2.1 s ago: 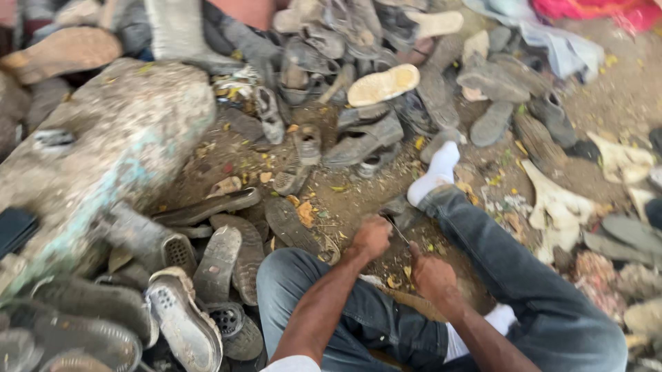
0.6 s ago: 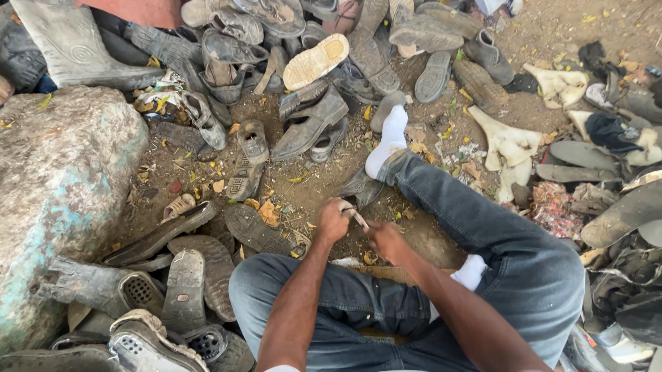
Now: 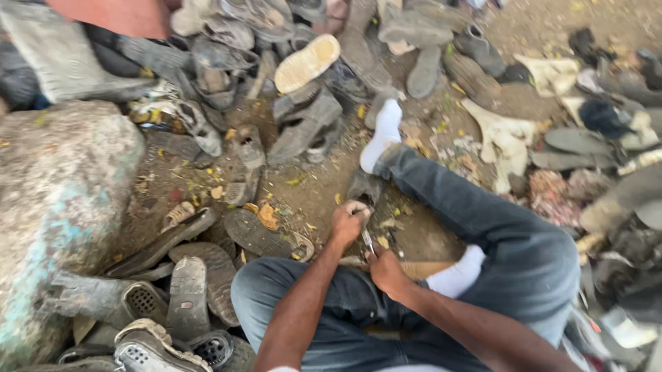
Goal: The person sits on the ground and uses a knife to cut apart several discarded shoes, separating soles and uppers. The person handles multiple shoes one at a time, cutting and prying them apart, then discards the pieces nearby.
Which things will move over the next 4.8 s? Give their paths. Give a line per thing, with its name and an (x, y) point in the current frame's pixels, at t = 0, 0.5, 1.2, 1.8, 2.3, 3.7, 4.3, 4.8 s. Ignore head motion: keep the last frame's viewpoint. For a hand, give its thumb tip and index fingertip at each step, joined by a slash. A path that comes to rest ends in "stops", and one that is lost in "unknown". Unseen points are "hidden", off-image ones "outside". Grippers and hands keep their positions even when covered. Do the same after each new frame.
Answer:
knife: (368, 241) (378, 245) (369, 240) (379, 239) (397, 218) (394, 210) (389, 205) (379, 214)
dark worn shoe (upper): (363, 192) (374, 195) (375, 198) (379, 199) (349, 193) (345, 204) stops
left hand: (368, 212)/(367, 209) (378, 206)/(378, 201) (379, 200)/(378, 197) (369, 215)/(372, 213) (389, 206)/(383, 200) (368, 196)/(368, 188) (376, 180)/(371, 177) (371, 179)/(368, 177)
right hand: (368, 247)/(366, 243) (375, 256)/(373, 249) (363, 244)/(362, 245) (377, 255)/(377, 257) (392, 221)/(392, 214) (398, 231)/(402, 228) (395, 222)/(395, 216) (380, 220)/(379, 211)

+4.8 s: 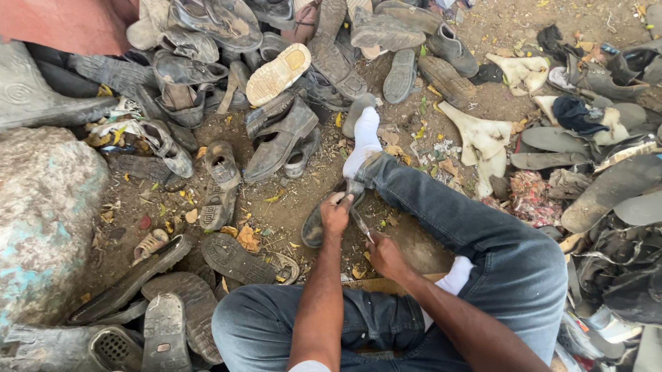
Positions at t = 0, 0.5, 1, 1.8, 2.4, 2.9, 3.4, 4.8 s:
knife: (363, 227) (355, 225) (347, 232) (355, 225) (348, 258) (353, 260) (347, 261) hidden
left hand: (353, 193)/(349, 191) (346, 190)/(344, 188) (342, 188)/(337, 181) (347, 198)/(335, 195) (334, 194)/(333, 189) (328, 192)/(331, 189) (327, 195)/(333, 191) (322, 206)/(305, 180)
right hand: (365, 234)/(363, 224) (358, 241)/(358, 235) (350, 243)/(351, 238) (360, 244)/(359, 244) (350, 270)/(351, 267) (351, 275)/(352, 272) (344, 274)/(347, 272) (383, 233)/(384, 225)

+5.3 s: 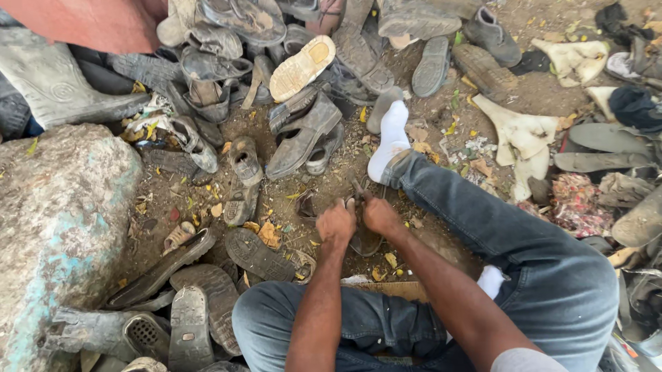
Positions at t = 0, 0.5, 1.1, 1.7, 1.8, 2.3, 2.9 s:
knife: hidden hidden hidden hidden hidden (384, 250) (410, 218)
dark worn shoe (upper): (331, 210) (330, 215) (326, 226) (271, 250) (273, 252) hidden hidden
left hand: (351, 200)/(340, 208) (350, 205)/(342, 211) (337, 210)/(330, 217) (304, 231)/(299, 241) (286, 232)/(282, 240) (482, 254)/(477, 243) (345, 230)/(352, 234)
right hand: (363, 204)/(363, 196) (367, 226)/(367, 220) (368, 243)/(362, 238) (372, 277)/(367, 268) (379, 282)/(373, 266) (405, 276)/(402, 258) (412, 246)/(415, 223)

